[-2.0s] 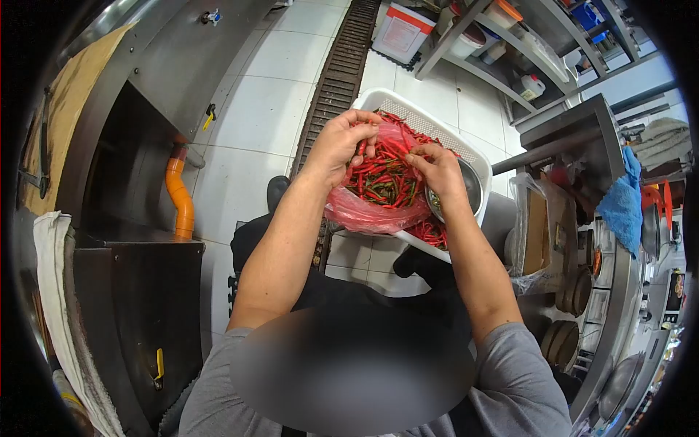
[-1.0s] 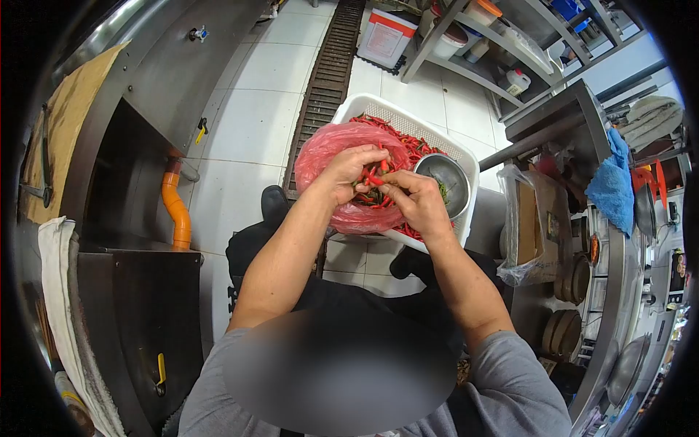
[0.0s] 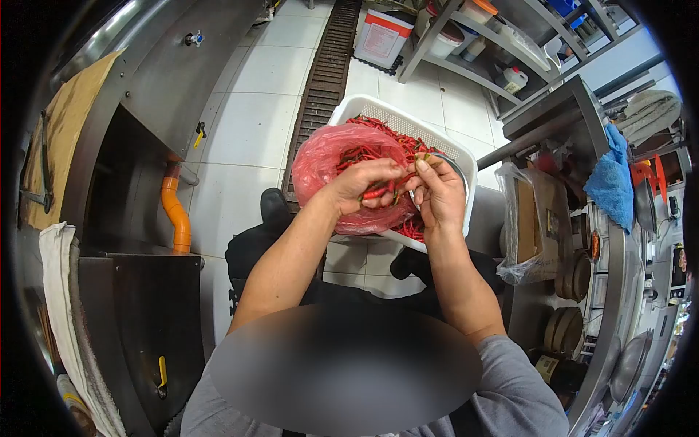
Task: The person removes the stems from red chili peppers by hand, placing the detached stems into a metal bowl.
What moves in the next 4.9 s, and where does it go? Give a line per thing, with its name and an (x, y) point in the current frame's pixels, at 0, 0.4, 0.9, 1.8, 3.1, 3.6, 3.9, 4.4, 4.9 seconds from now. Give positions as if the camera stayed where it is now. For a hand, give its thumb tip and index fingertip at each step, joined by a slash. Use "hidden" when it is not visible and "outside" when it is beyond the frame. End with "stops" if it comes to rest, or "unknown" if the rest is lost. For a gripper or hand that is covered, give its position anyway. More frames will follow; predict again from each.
red plastic bag of chilies: (347, 177) (347, 177) (347, 177) (379, 178) (370, 187) (401, 170) (391, 177) (392, 180) (374, 188)
metal bowl: (440, 184) (440, 184) (440, 184) (440, 187) (451, 197) stops
handful of red chilies: (379, 190) (379, 189) (373, 182) (365, 173) hidden hidden hidden hidden hidden
left hand: (397, 169)/(404, 173) (397, 175)/(396, 179) (391, 161)/(388, 167) (374, 148)/(375, 157) (333, 148)/(325, 144) (398, 90)/(395, 85) (380, 112)/(372, 106) (380, 117)/(383, 117) (329, 157)/(328, 148)
right hand: (420, 161)/(416, 157) (420, 166)/(418, 160) (402, 188)/(402, 180) (470, 191)/(471, 179) (483, 203)/(487, 196) (447, 221)/(453, 207) (392, 221)/(395, 213) (404, 220)/(403, 216) (395, 241)/(395, 235)

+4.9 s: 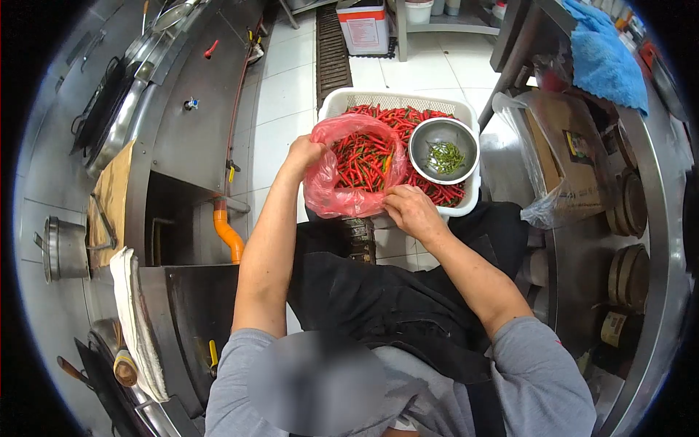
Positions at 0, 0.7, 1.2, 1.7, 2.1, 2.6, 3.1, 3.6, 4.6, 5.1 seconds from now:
red plastic bag of chilies: (355, 166) (362, 167) (347, 154) (338, 162) (337, 163) (329, 163) stops
metal bowl: (443, 151) (443, 151) (443, 151) (443, 151) (444, 150) (415, 155) (420, 153) stops
handful of red chilies: hidden hidden hidden hidden hidden hidden hidden (414, 166) (386, 160) (418, 160)
left hand: (321, 153)/(321, 146) (338, 145)/(341, 138) (306, 119)/(304, 103) (289, 141)/(281, 119) (311, 193)/(309, 191) (327, 156)/(318, 153) (354, 142)/(353, 146) (427, 158)/(424, 161) (403, 147)/(402, 150) (424, 159)/(421, 159)
right hand: (389, 209)/(388, 203) (394, 215)/(391, 206) (385, 206)/(382, 199) (383, 209)/(378, 199) (420, 176)/(416, 161) (424, 191)/(419, 183) (421, 185)/(424, 171) (435, 168)/(434, 165) (446, 163)/(444, 157) (434, 175)/(430, 171)

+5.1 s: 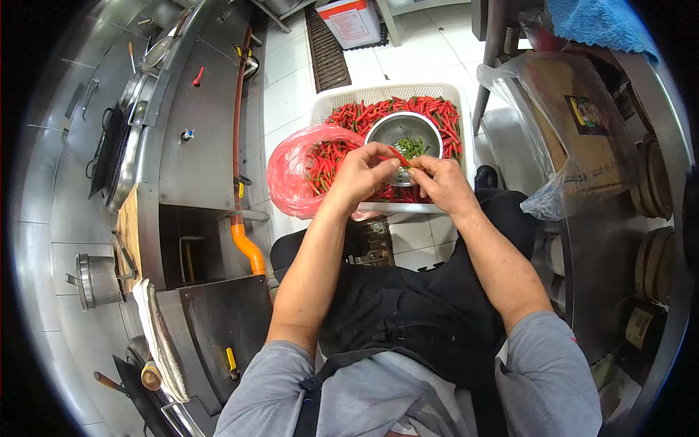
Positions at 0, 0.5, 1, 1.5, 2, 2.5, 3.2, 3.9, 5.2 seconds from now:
handful of red chilies: (391, 161) (387, 177) (392, 166) (343, 157) (258, 164) (272, 163) (314, 164) (311, 168) (258, 162)
left hand: (396, 159)/(396, 158) (389, 153)/(391, 157) (397, 157)/(399, 155) (336, 138)/(349, 140) (250, 145)/(258, 144) (267, 146)/(272, 145) (311, 144)/(317, 147) (303, 147)/(313, 149) (252, 147)/(257, 150)
right hand: (412, 174)/(410, 170) (404, 186)/(396, 180) (414, 173)/(410, 172) (411, 163)/(407, 152) (309, 183)/(308, 170) (331, 161)/(333, 158) (336, 155)/(337, 155) (327, 144)/(325, 140) (385, 151)/(382, 144)

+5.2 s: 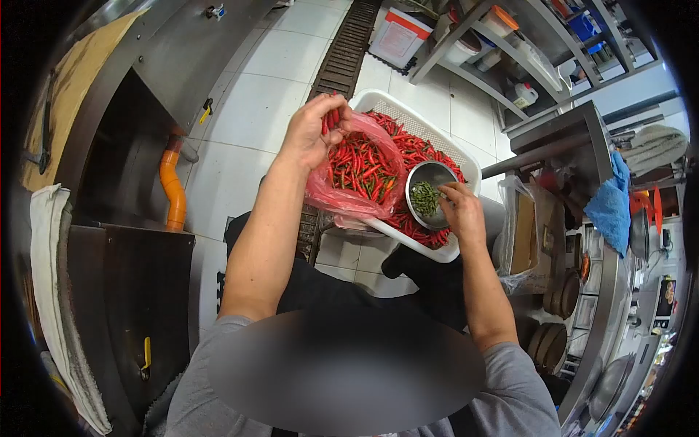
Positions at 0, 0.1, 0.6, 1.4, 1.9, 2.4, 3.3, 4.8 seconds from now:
handful of red chilies: (331, 119) (322, 112) (326, 113) (378, 163) (383, 164) (379, 177) (384, 174) (368, 161)
left hand: (339, 99)/(342, 107) (329, 94)/(332, 100) (338, 98)/(338, 100) (396, 147)/(395, 151) (396, 153)/(396, 154) (402, 162)/(403, 168) (402, 155)/(402, 160) (387, 146)/(384, 148)
right hand: (442, 196)/(442, 189) (443, 191)/(443, 186) (353, 148)/(360, 144) (409, 169)/(409, 160) (400, 172)/(397, 171) (394, 186)/(393, 183) (403, 188)/(402, 179) (406, 155)/(409, 149)

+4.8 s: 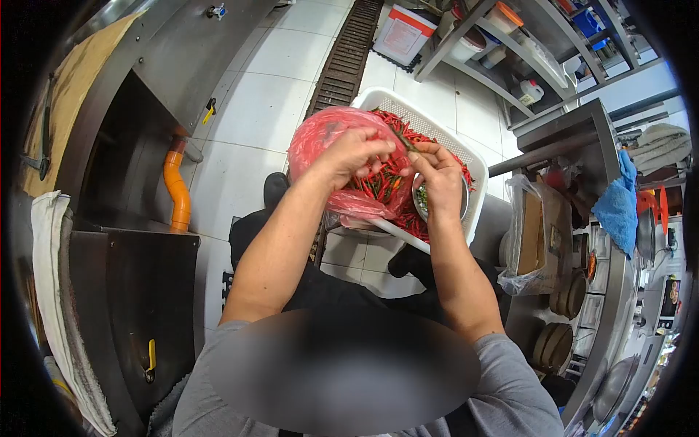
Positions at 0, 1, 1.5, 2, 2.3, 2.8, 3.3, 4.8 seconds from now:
handful of red chilies: (374, 161) (390, 186) (320, 115) (326, 115) (327, 114) (368, 150) (393, 172) (391, 178)
left hand: (393, 145)/(390, 147) (405, 170)/(401, 175) (324, 89)/(333, 95) (334, 91)/(336, 95) (338, 93)/(337, 96) (383, 133)/(380, 137) (412, 158)/(410, 162) (412, 162)/(408, 164)
right hand: (412, 154)/(415, 148) (404, 204)/(398, 194) (439, 181)/(442, 172) (353, 137)/(355, 130) (375, 143)/(375, 136) (423, 170)/(422, 161) (416, 175)/(413, 167) (413, 187)/(410, 190)

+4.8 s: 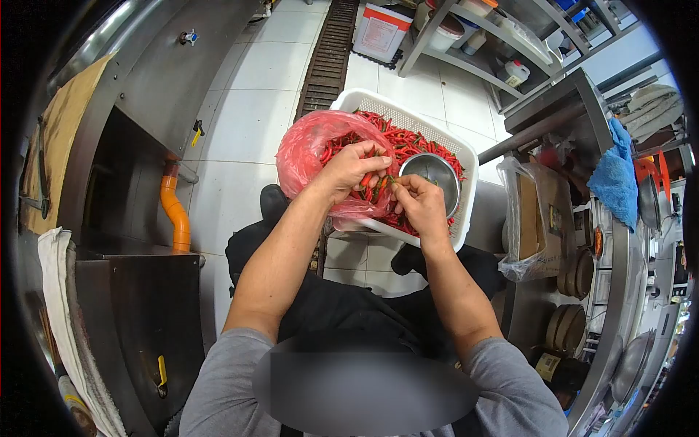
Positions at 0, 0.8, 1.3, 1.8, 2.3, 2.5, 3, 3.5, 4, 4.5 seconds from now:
handful of red chilies: (371, 178) (335, 142) (322, 135) (337, 152) (364, 171) (362, 174) (322, 138) (334, 142) (338, 147) (361, 165)
left hand: (389, 159)/(386, 161) (342, 118)/(345, 126) (325, 110)/(328, 115) (350, 132)/(347, 136) (379, 147)/(377, 156) (378, 150)/(374, 158) (327, 112)/(329, 119) (339, 119)/(340, 122) (347, 125)/(347, 128) (373, 143)/(372, 149)
right hand: (395, 184)/(394, 187) (423, 187)/(423, 180) (348, 174)/(364, 172) (386, 154)/(386, 161) (388, 172)/(384, 170) (387, 178)/(385, 172) (445, 190)/(447, 187) (375, 162)/(372, 156) (384, 160)/(385, 152) (387, 168)/(388, 161)

